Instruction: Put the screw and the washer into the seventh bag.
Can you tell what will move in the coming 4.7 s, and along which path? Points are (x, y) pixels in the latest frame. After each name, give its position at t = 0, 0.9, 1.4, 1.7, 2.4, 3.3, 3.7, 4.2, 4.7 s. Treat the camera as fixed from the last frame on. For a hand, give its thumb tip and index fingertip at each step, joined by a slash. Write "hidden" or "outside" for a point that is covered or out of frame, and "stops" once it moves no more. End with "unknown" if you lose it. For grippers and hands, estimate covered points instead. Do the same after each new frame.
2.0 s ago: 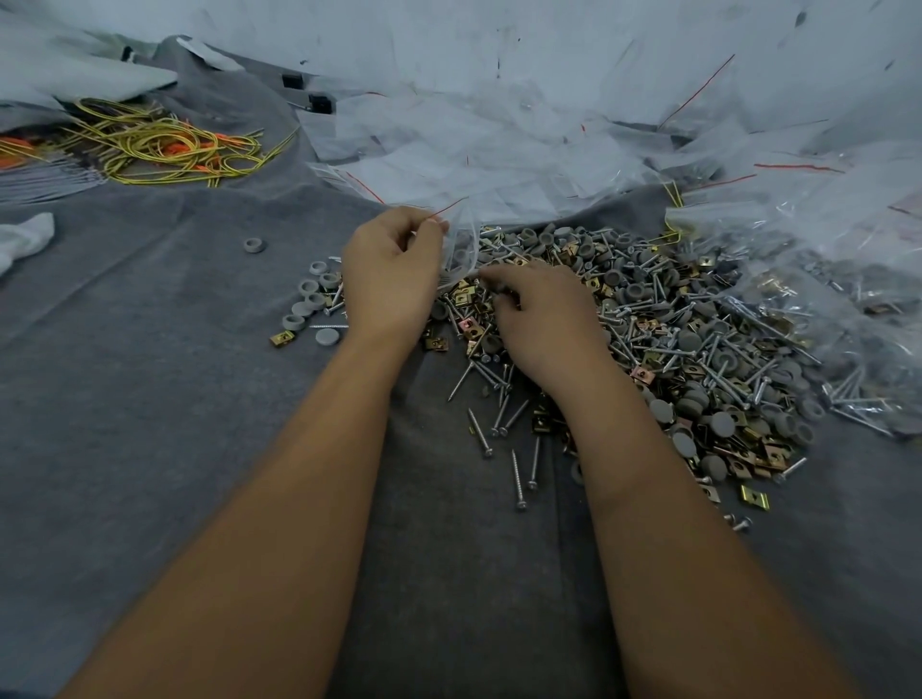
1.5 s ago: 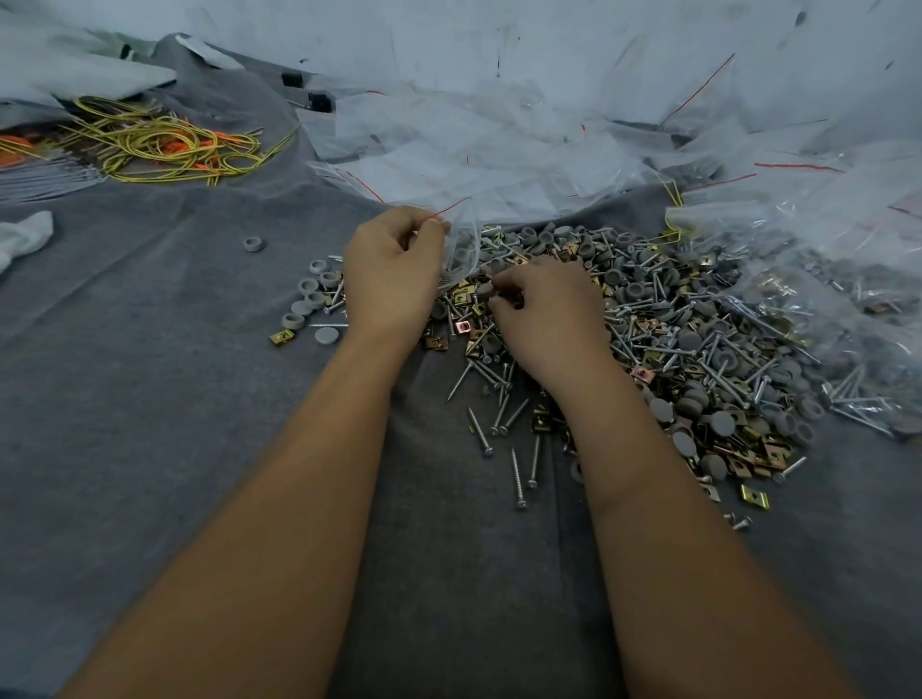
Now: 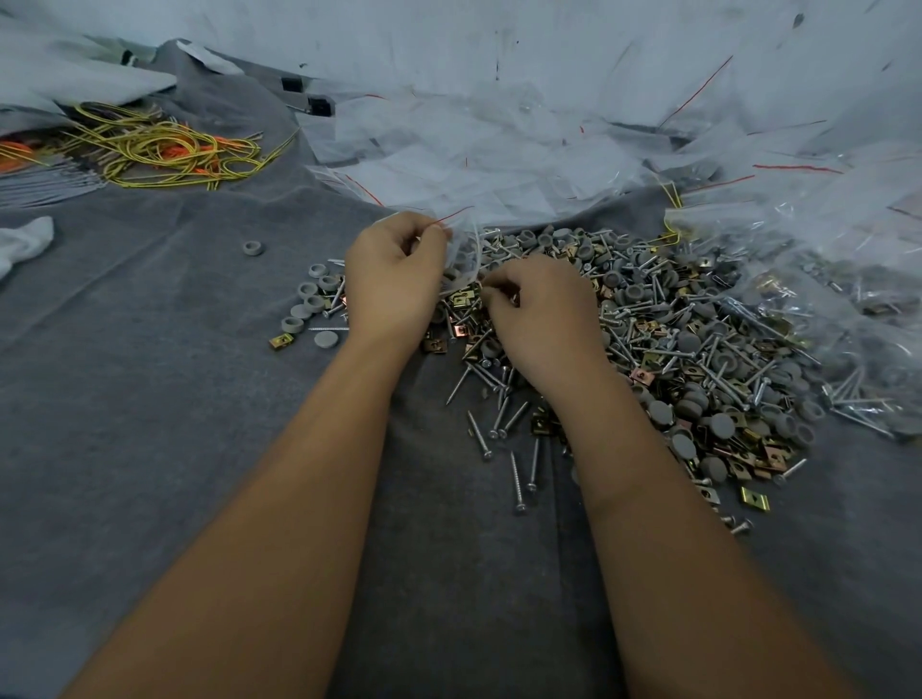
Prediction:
clear zip bag with red stripe, filled with hardware: (455, 255) (448, 277) (462, 275) (408, 213) (459, 252) (468, 267) (451, 243) (470, 259) (473, 266)
left hand: (430, 231)/(452, 235) (370, 195)/(438, 214) (458, 251)/(460, 255) (377, 197)/(396, 191) (437, 237)/(451, 246) (453, 238)/(466, 248) (425, 222)/(441, 231) (450, 238)/(464, 247) (460, 241)/(471, 246)
right hand: (484, 280)/(476, 278) (493, 273)/(476, 266) (504, 273)/(466, 241) (522, 288)/(493, 264) (496, 299)/(482, 273) (485, 252)/(477, 233) (523, 269)/(494, 266) (489, 295)/(477, 288) (488, 267)/(476, 253)

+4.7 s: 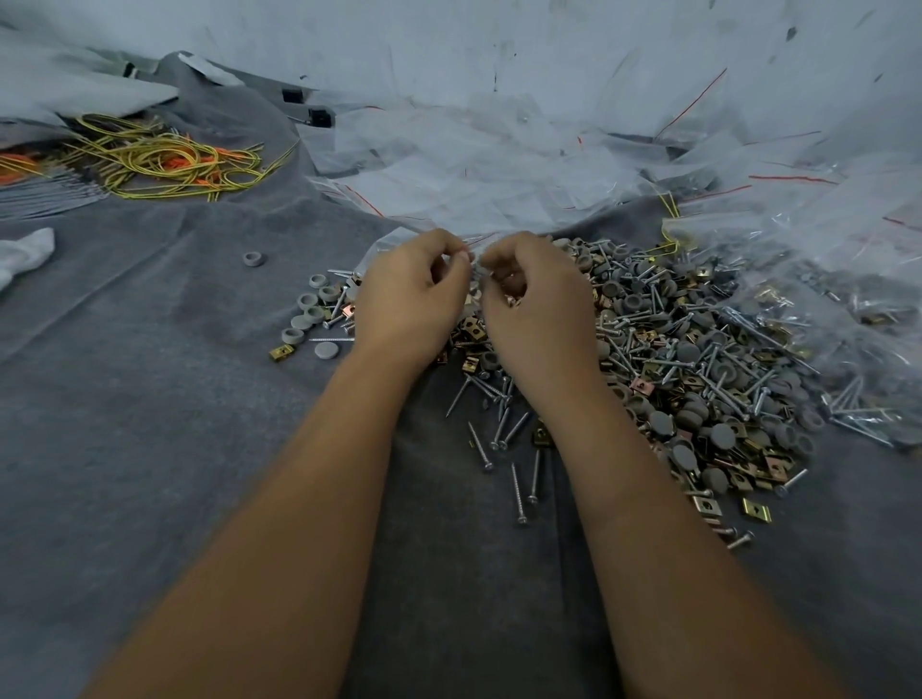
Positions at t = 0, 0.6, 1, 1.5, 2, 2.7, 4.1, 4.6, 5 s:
clear zip bag with red stripe, filled with hardware: (473, 277) (443, 245) (449, 250) (452, 253) (469, 278) (461, 264) (466, 275) (458, 260) (459, 262)
left hand: (460, 252)/(471, 257) (410, 224)/(430, 226) (415, 231)/(436, 234) (424, 233)/(443, 237) (456, 249)/(470, 258) (440, 239)/(454, 257) (445, 240)/(463, 251) (431, 237)/(447, 246) (432, 237)/(448, 244)
right hand: (488, 278)/(476, 264) (524, 279)/(508, 237) (480, 328)/(477, 311) (494, 291)/(491, 288) (506, 258)/(489, 243) (506, 321)/(492, 284) (487, 275)/(474, 238) (499, 324)/(480, 298) (500, 293)/(490, 290)

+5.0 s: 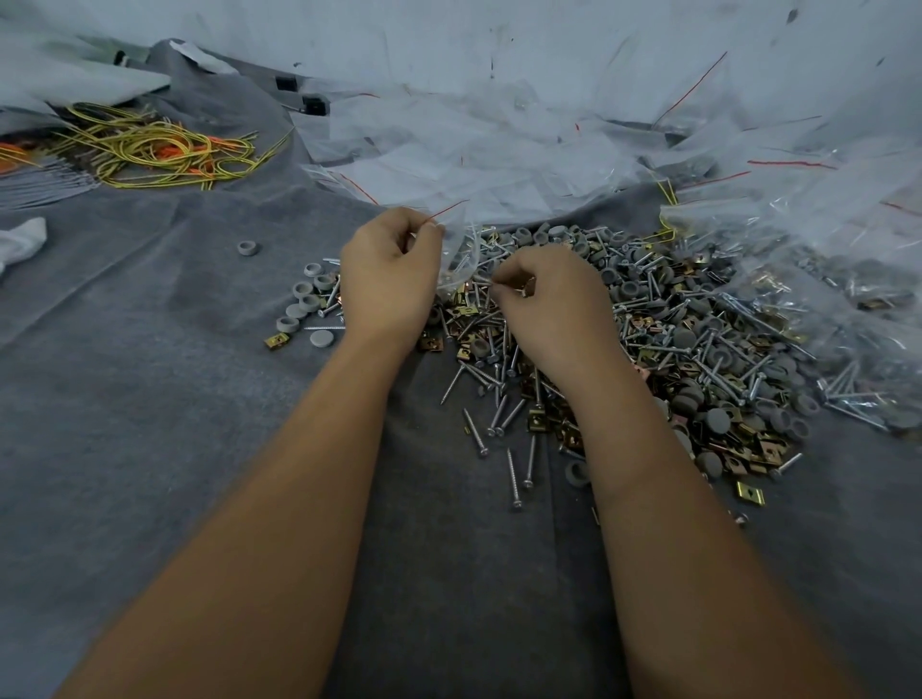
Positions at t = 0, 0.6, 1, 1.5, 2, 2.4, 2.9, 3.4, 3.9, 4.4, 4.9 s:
clear zip bag with red stripe, filled with hardware: (454, 249) (461, 255) (449, 243) (450, 244) (450, 245) (451, 245) (461, 260) (435, 222) (446, 233) (449, 238) (475, 261)
silver screw: hidden hidden hidden hidden hidden hidden hidden hidden (477, 322) (500, 276) hidden
left hand: (427, 224)/(443, 231) (437, 229)/(456, 238) (421, 223)/(439, 228) (423, 224)/(439, 230) (422, 225)/(440, 229) (424, 225)/(440, 232) (443, 231)/(461, 242) (404, 201)/(423, 202) (418, 213)/(437, 219) (420, 217)/(439, 222) (456, 229)/(477, 232)
right hand: (496, 280)/(486, 277) (511, 254)/(502, 212) (499, 318)/(471, 280) (495, 292)/(483, 294) (534, 269)/(521, 255) (502, 285)/(496, 299) (477, 250)/(487, 214) (489, 321)/(472, 306) (494, 312)/(496, 306) (514, 270)/(504, 267) (522, 247)/(511, 189)

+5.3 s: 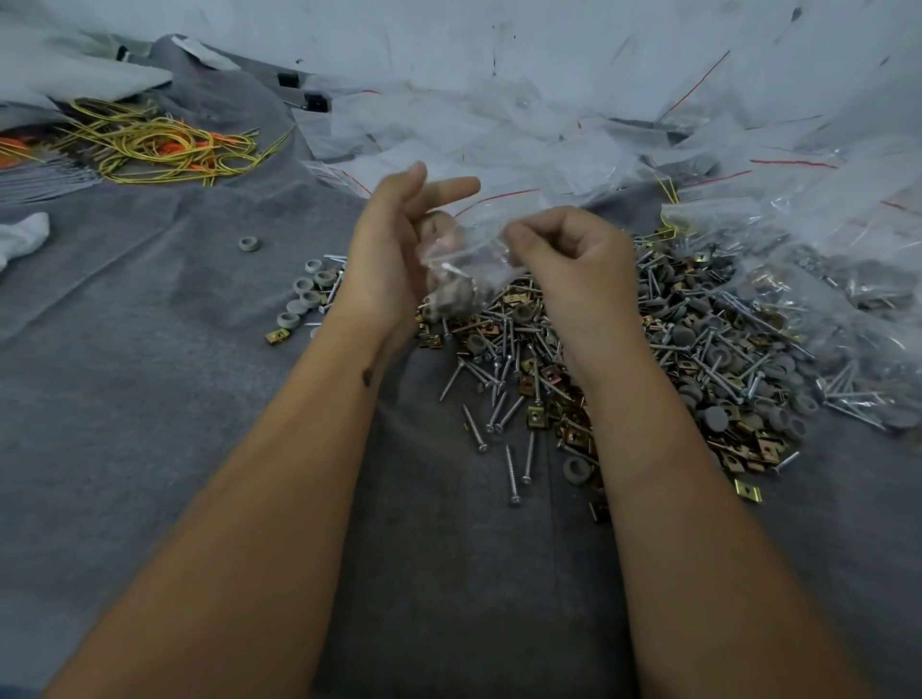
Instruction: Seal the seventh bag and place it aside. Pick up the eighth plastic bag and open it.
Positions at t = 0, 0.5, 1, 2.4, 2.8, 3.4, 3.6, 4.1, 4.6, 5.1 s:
clear zip bag with red stripe, filled with hardware: (473, 257) (509, 243) (509, 257) (510, 261) (507, 266) (498, 270) (497, 268) (709, 159) (823, 234) (823, 234)
left hand: (438, 177)/(484, 201) (452, 197)/(469, 194) (453, 197)/(462, 193) (478, 213)/(480, 222) (501, 232)/(506, 228) (488, 223)/(495, 231) (478, 195)/(503, 230) (759, 194)/(730, 199) (684, 256)/(717, 232) (448, 215)/(475, 190)
right hand: (507, 231)/(506, 231) (553, 219)/(553, 223) (567, 215)/(559, 221) (525, 232)/(536, 219) (515, 235)/(529, 223) (519, 223)/(510, 216) (565, 204)/(530, 221) (797, 159)/(772, 160) (820, 238)/(921, 196) (511, 224)/(518, 205)

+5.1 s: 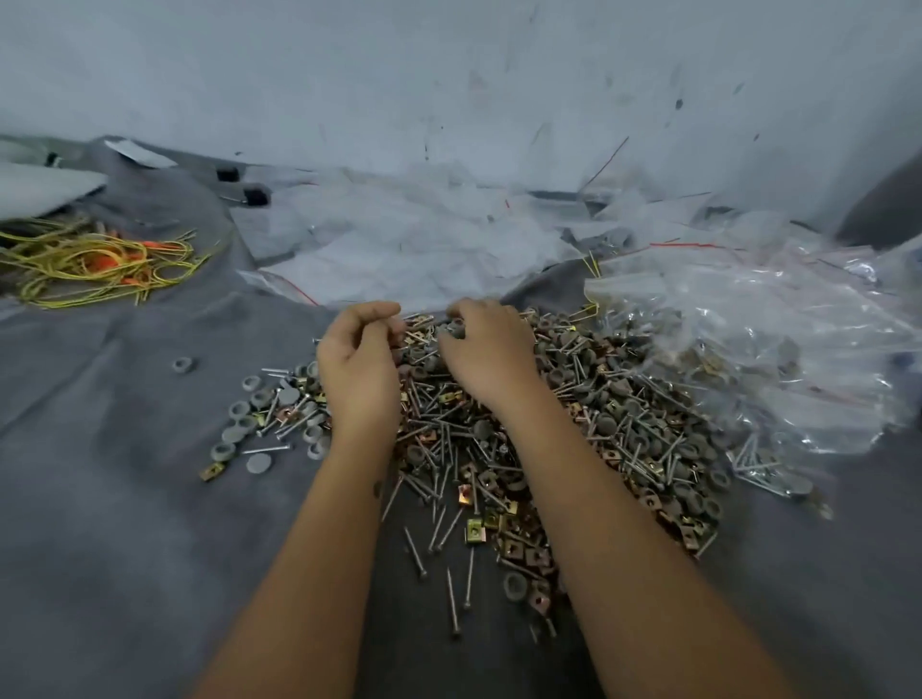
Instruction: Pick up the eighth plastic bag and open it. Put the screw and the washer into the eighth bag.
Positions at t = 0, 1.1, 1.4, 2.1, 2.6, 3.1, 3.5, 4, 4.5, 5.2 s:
clear zip bag with red stripe: hidden (366, 290) (387, 322) (368, 343) (431, 359) (437, 365) (398, 325) (237, 276) (370, 351) (374, 358)
left hand: (377, 330)/(399, 310) (333, 319)/(329, 296) (324, 275)/(364, 289) (377, 324)/(376, 283) (395, 386)/(429, 349) (438, 372)/(456, 368) (347, 331)/(364, 328) (237, 323)/(241, 288) (353, 377)/(368, 366) (397, 377)/(398, 362)
right hand: (440, 327)/(446, 304) (396, 266)/(388, 282) (436, 332)/(402, 310) (419, 344)/(406, 346) (452, 350)/(438, 361) (438, 344)/(436, 369) (417, 366)/(427, 384) (416, 391)/(409, 376) (388, 413)/(389, 418) (431, 360)/(428, 353)

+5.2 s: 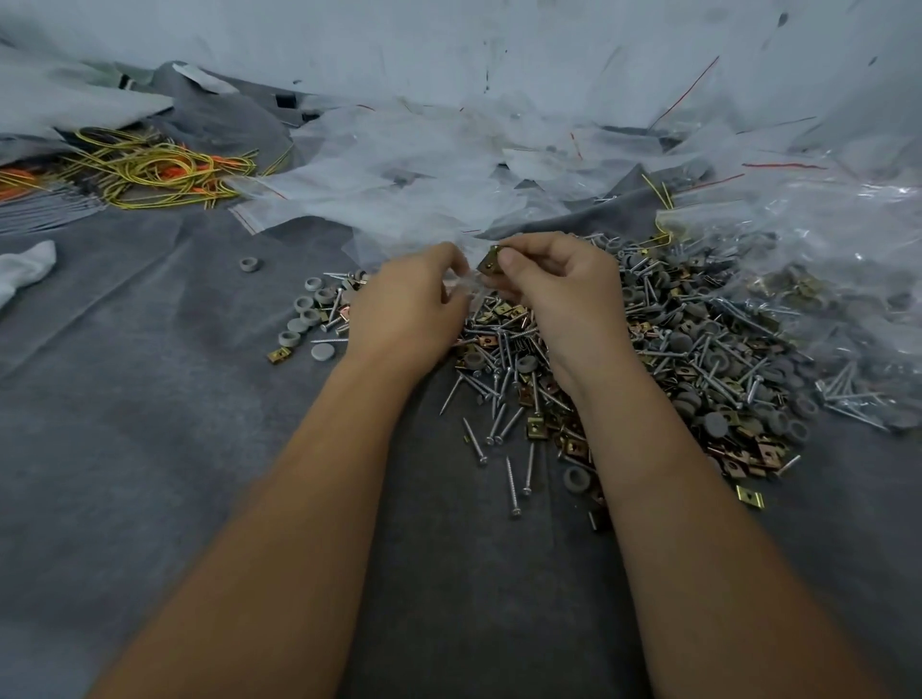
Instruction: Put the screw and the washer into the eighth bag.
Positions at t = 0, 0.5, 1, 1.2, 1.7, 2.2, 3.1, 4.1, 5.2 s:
left hand: (462, 280)/(463, 266) (473, 266)/(484, 280) (474, 271)/(479, 278) (461, 280)/(451, 294) (443, 253)/(463, 252) (434, 241)/(445, 232) (411, 251)/(425, 244) (411, 250)/(425, 243) (424, 254)/(443, 250)
right hand: (501, 258)/(501, 244) (504, 266)/(500, 260) (496, 274)/(484, 271) (505, 273)/(492, 276) (489, 256)/(481, 247) (493, 269)/(476, 246) (499, 307)/(499, 284) (467, 347)/(489, 342) (523, 286)/(484, 285)

